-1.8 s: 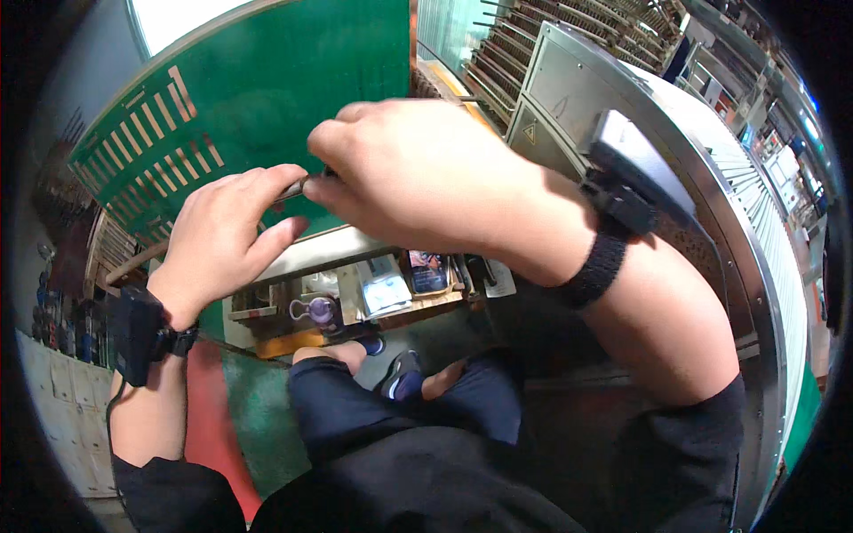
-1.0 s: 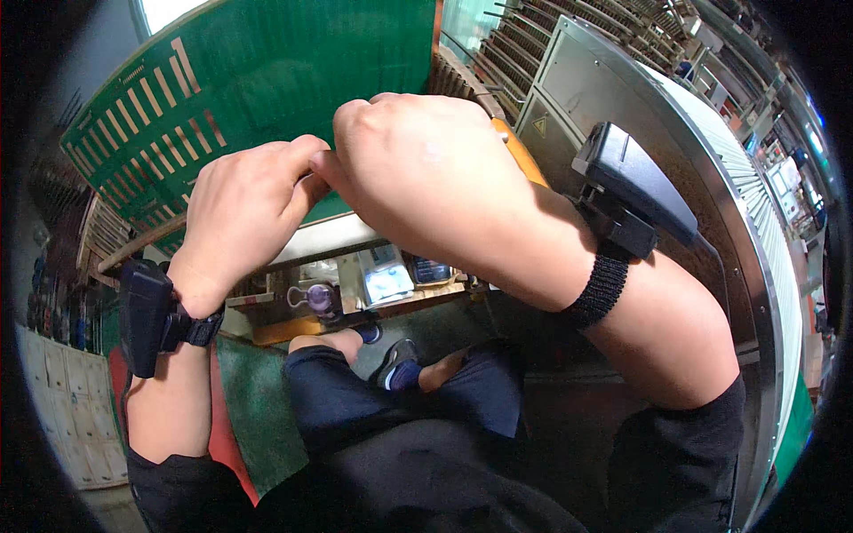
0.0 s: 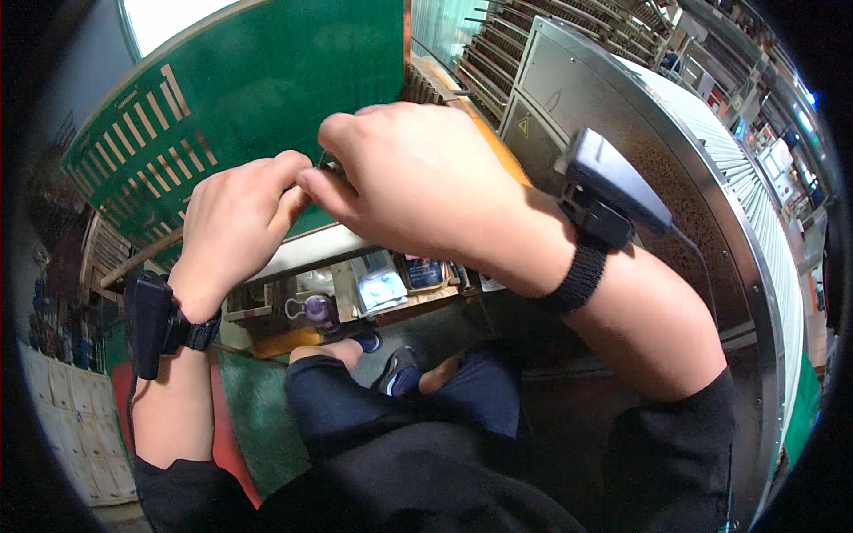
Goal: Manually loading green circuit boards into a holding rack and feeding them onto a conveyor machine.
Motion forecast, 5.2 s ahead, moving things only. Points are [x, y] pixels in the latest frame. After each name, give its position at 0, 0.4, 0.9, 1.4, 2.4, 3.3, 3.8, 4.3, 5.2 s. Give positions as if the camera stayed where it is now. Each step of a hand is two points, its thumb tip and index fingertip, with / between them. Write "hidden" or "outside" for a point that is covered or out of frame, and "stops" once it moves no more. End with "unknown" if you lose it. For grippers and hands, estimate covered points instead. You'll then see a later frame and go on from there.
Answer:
left hand: [301, 188]/[297, 179] [308, 193]/[296, 180] [341, 150]/[327, 167] [350, 177]/[342, 166] [373, 183]/[356, 167] [369, 180]/[354, 164] [339, 155]/[328, 159] [332, 158]/[323, 160] [311, 140]/[302, 145]
right hand: [318, 176]/[364, 161] [461, 273]/[463, 264] [438, 303]/[439, 274] [438, 304]/[433, 275] [441, 307]/[428, 277] [442, 306]/[442, 273] [446, 308]/[439, 276] stops

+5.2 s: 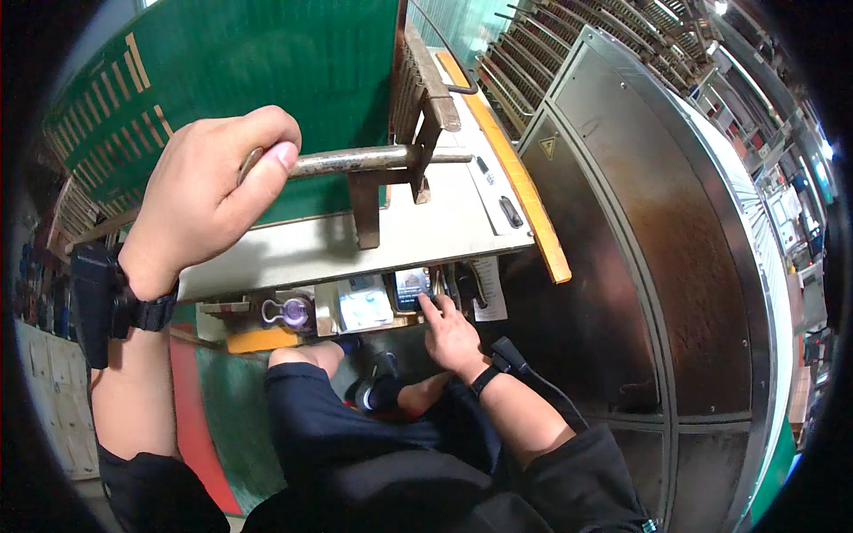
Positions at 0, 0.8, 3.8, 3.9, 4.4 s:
left hand: [284, 151]/[274, 155] [296, 157]/[298, 163] [321, 173]/[299, 154] [316, 158]/[313, 113] unknown
right hand: [432, 331]/[424, 295] [440, 348]/[439, 316] unknown

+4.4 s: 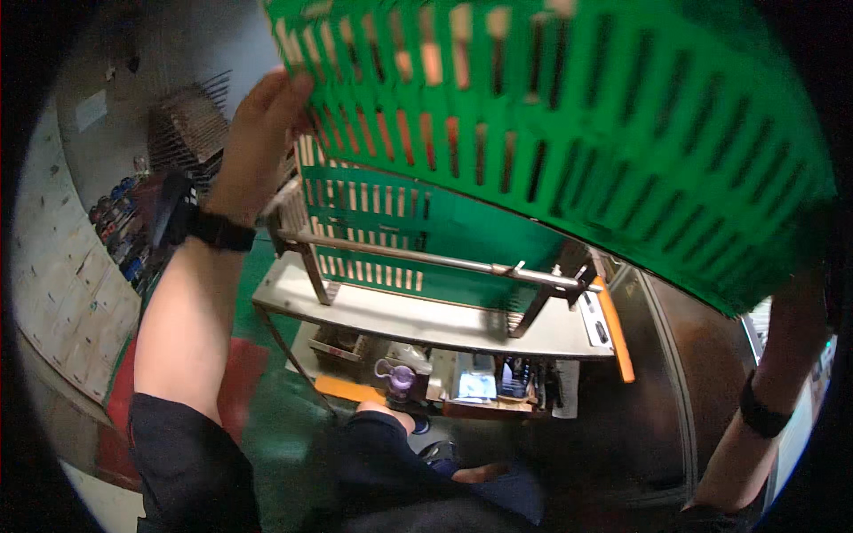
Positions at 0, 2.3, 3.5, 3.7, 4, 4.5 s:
green slotted circuit board: [560, 120] [471, 135] [445, 134] [447, 135] [431, 210] [425, 207]
left hand: [314, 79]/[318, 72] [291, 141]/[295, 133] [292, 136]/[295, 138] [291, 134]/[293, 133] [296, 141]/[294, 141] [306, 140]/[296, 125]

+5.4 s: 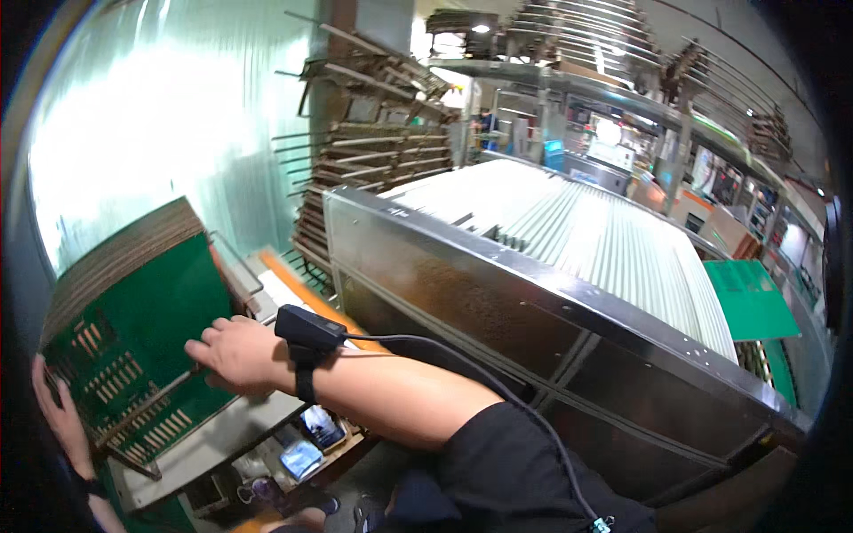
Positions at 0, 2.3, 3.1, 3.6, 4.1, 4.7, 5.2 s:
green slotted circuit board: [749, 298] hidden [79, 273] [95, 269] [154, 354] stops
left hand: [55, 381]/[41, 357] [159, 376]/[143, 347] [52, 368]/[44, 348] [46, 372]/[46, 360] [45, 380]/[44, 372] unknown

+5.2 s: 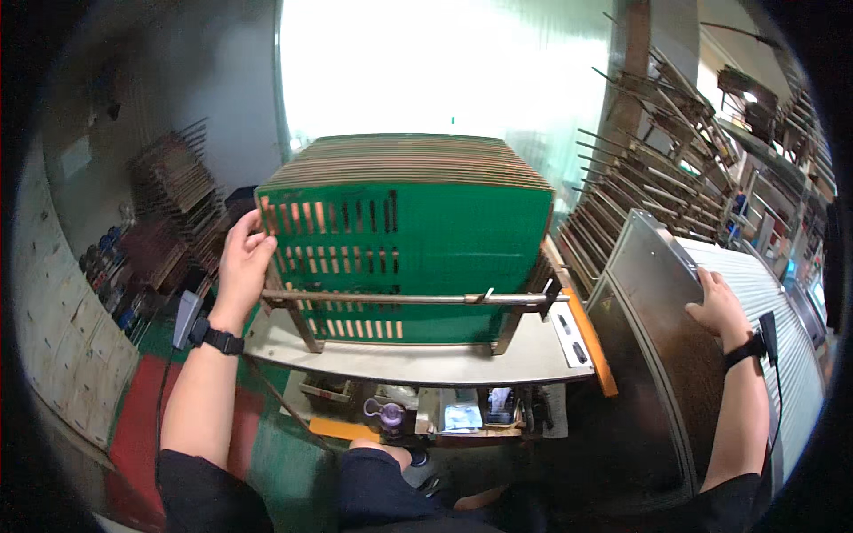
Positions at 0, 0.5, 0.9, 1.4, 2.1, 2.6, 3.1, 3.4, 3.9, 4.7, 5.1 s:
metal slotted board rack: [407, 298] [407, 298] [407, 298] [407, 298] [407, 298] [377, 296] [419, 266] [443, 264] [450, 259] [431, 265] [426, 265]
green slotted circuit board: [404, 260] [404, 260] [405, 255] [407, 250] [411, 225] stops
left hand: [269, 239]/[260, 210] [277, 230]/[271, 204] [274, 229]/[271, 209] [268, 218]/[265, 197] [254, 230]/[254, 212] [282, 312]/[280, 299] [328, 327]/[329, 319] [330, 327]/[330, 319] [336, 329]/[333, 321] [339, 312]/[347, 303] [339, 303]/[344, 299]
right hand: [693, 311]/[703, 268] [655, 266]/[657, 240] [539, 235]/[544, 219] [554, 204]/[553, 200] [551, 219]/[564, 192] [439, 296]/[445, 298] [507, 254]/[512, 251] [508, 252]/[517, 251] [509, 251]/[521, 251] [506, 249]/[513, 251] [506, 249]/[514, 251]

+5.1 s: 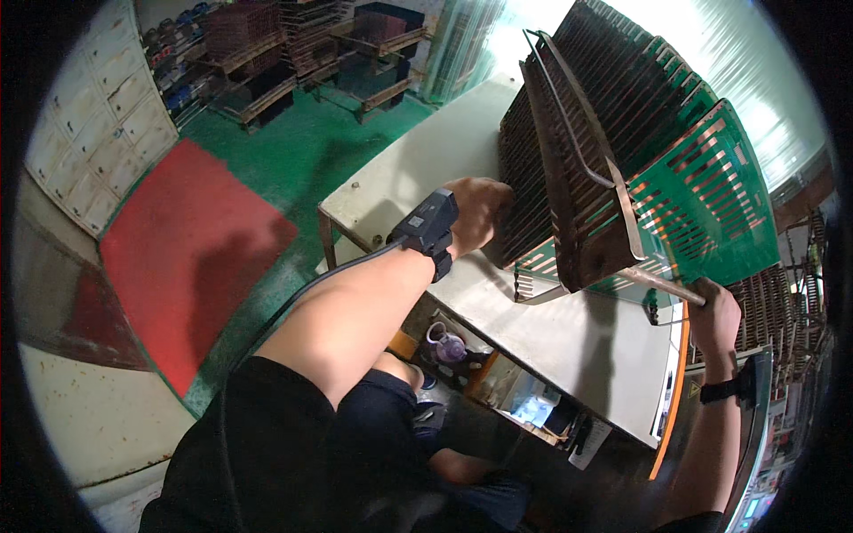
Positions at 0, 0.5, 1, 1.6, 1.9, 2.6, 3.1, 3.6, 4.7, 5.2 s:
metal slotted board rack: [589, 216] [582, 208] [582, 211] [583, 208] [584, 207] [587, 209] [585, 211] [580, 208] [576, 206] [575, 204]
left hand: [500, 208]/[508, 207] [499, 207]/[501, 206] [494, 211]/[509, 203] [493, 206]/[501, 207] [492, 205]/[500, 203] [490, 233]/[501, 227] [491, 221]/[505, 218] [499, 255]/[486, 243] [502, 256]/[501, 250] [498, 256]/[500, 251]
right hand: [698, 291]/[701, 298] [697, 299]/[703, 295] [730, 304]/[723, 322] [731, 304]/[738, 308] [690, 260]/[678, 284] stops

